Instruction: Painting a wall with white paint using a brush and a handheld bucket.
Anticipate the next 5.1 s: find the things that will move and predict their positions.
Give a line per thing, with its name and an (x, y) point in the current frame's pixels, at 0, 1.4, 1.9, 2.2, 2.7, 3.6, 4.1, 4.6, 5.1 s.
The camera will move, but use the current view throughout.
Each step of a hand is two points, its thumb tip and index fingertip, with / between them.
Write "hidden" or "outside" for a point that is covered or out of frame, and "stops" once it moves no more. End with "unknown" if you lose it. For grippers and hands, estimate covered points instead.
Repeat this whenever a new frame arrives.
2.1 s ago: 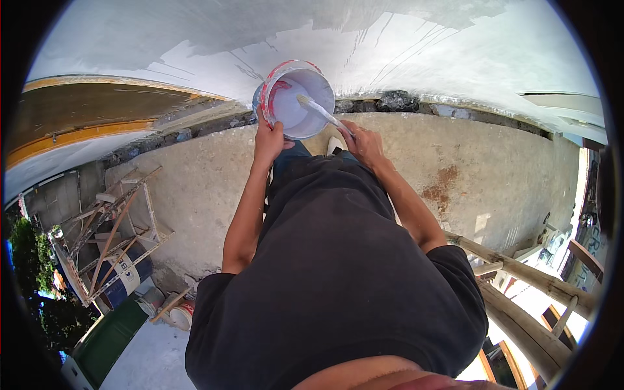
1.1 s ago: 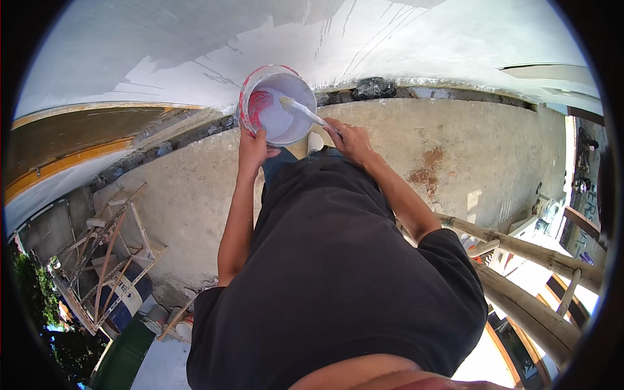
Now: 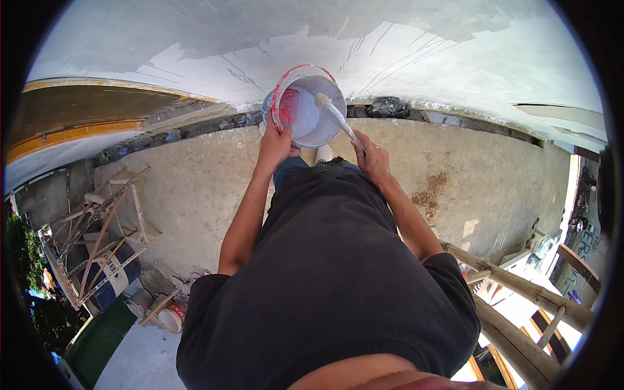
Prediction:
left hand: (287, 128)/(269, 110) (283, 126)/(275, 113) (284, 122)/(280, 116) (285, 121)/(284, 121) (290, 118)/(289, 121) (290, 122)/(290, 123) (290, 115)/(291, 122) (290, 120)/(290, 112) (291, 113)/(289, 110)

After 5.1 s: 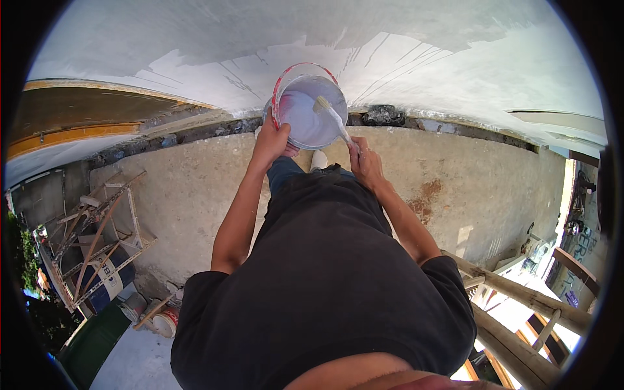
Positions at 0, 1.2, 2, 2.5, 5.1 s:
small paint bucket with red handle: (308, 112) (313, 97) (243, 114) (245, 114) hidden
paintbrush: (335, 121) (374, 88) (431, 69) (386, 60) (369, 70)
left hand: (287, 122)/(286, 120) (289, 109)/(289, 108) (224, 128)/(224, 127) (225, 130)/(226, 129) unknown
right hand: (349, 148)/(353, 139) (382, 113)/(383, 110) (424, 87)/(426, 87) (393, 82)/(395, 79) (375, 89)/(374, 85)

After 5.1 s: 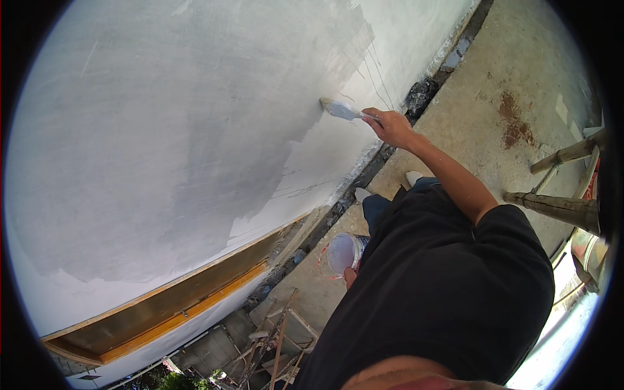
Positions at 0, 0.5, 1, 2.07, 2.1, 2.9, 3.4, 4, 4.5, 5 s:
small paint bucket with red handle: hidden hidden (346, 252) (349, 253) (349, 253) (337, 227) (337, 215) (336, 207) (336, 220) (334, 225)
paintbrush: (348, 111) (372, 45) (376, 44) outside outside outside outside outside (344, 77) (336, 183)
right hand: (366, 119)/(364, 113) (383, 64)/(388, 56) (397, 55)/(398, 49) (406, 4)/(410, 2) (395, 12)/(399, 10) outside outside outside (368, 86)/(367, 78) (351, 178)/(351, 174)

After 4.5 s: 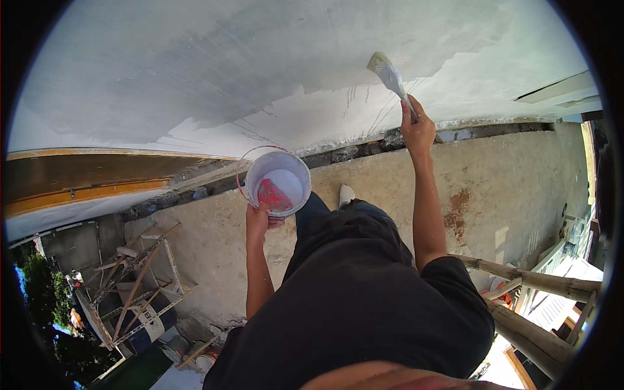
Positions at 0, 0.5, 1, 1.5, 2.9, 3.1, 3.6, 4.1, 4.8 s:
small paint bucket with red handle: (278, 182) (274, 186) (275, 185) (251, 190) (212, 192) (207, 191) (185, 201) (177, 237) (178, 213)
paintbrush: (393, 81) (309, 151) (288, 188) (256, 180) (226, 183) (228, 174) (186, 155) (230, 126) (233, 133)
left hand: (265, 203)/(265, 197) (264, 209)/(260, 201) (264, 212)/(244, 196) (242, 216)/(226, 203) (204, 213)/(208, 206) (199, 212)/(203, 204) (181, 212)/(186, 208) (174, 228)/(179, 223) (176, 226)/(182, 223)
right hand: (405, 103)/(408, 97) (328, 156)/(327, 153) (300, 194)/(299, 187) (276, 187)/(281, 182) (239, 201)/(245, 192) (236, 191)/(244, 186) (194, 172)/(203, 167) (227, 148)/(241, 149) (225, 153)/(239, 153)

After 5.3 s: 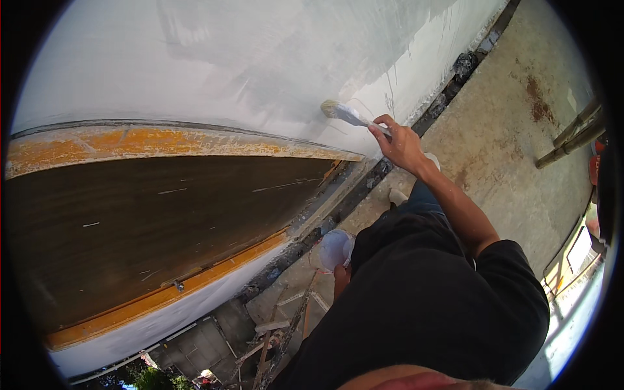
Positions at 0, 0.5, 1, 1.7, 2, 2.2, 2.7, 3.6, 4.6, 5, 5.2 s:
small paint bucket with red handle: (337, 251) (334, 257) (327, 250) (333, 243) (335, 239) (341, 242) (344, 250) (354, 255) (355, 255) (356, 249) (358, 243)
paintbrush: (351, 116) (335, 141) (345, 142) (413, 70) (381, 94) (346, 156) (361, 121) (366, 113) (415, 71) (400, 89) (441, 36)
left hand: (320, 265)/(323, 264) (309, 273)/(310, 273) (286, 274)/(282, 273) (352, 210)/(344, 206) (372, 184)/(363, 178) (361, 201)/(352, 195) (355, 258)/(349, 254) (355, 263)/(353, 260) (363, 263)/(356, 259) (362, 255)/(359, 254) (362, 251)/(361, 250)
right hand: (373, 129)/(376, 124) (356, 153)/(357, 145) (363, 153)/(364, 147) (422, 86)/(426, 85) (391, 112)/(395, 110) (365, 164)/(365, 156) (370, 140)/(377, 135) (370, 133)/(378, 128) (420, 89)/(424, 85) (418, 101)/(421, 96) (450, 56)/(452, 54)

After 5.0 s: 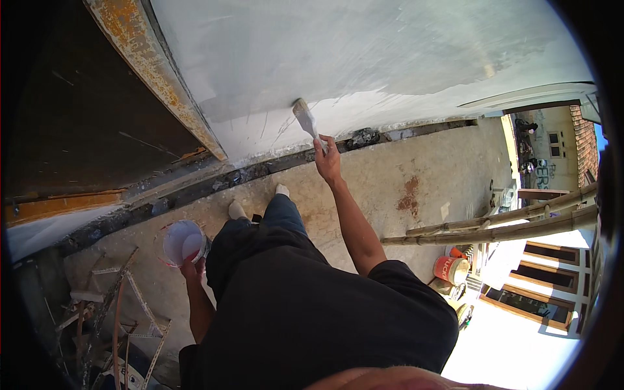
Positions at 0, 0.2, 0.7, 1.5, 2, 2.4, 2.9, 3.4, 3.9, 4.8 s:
small paint bucket with red handle: (184, 244) (189, 239) (201, 219) (213, 194) (232, 176) (249, 175) (254, 199) (240, 196) (246, 188) (248, 186)
paintbrush: (308, 122) (376, 108) (315, 132) (383, 107) (324, 133) (299, 167) (263, 200) (254, 194) (272, 187) (272, 186)
left hand: (189, 254)/(185, 251) (190, 249)/(189, 247) (200, 231)/(200, 230) (205, 208)/(197, 209) (221, 194)/(213, 191) (234, 196)/(220, 187) (246, 218)/(220, 205) (235, 218)/(212, 203) (231, 212)/(214, 192) (235, 209)/(218, 191)
right hand: (316, 141)/(320, 138) (370, 125)/(372, 125) (331, 145)/(333, 139) (388, 122)/(388, 126) (343, 144)/(342, 146) (320, 172)/(323, 168) (277, 202)/(274, 192) (271, 196)/(273, 187) (288, 201)/(292, 196) (291, 200)/(294, 192)

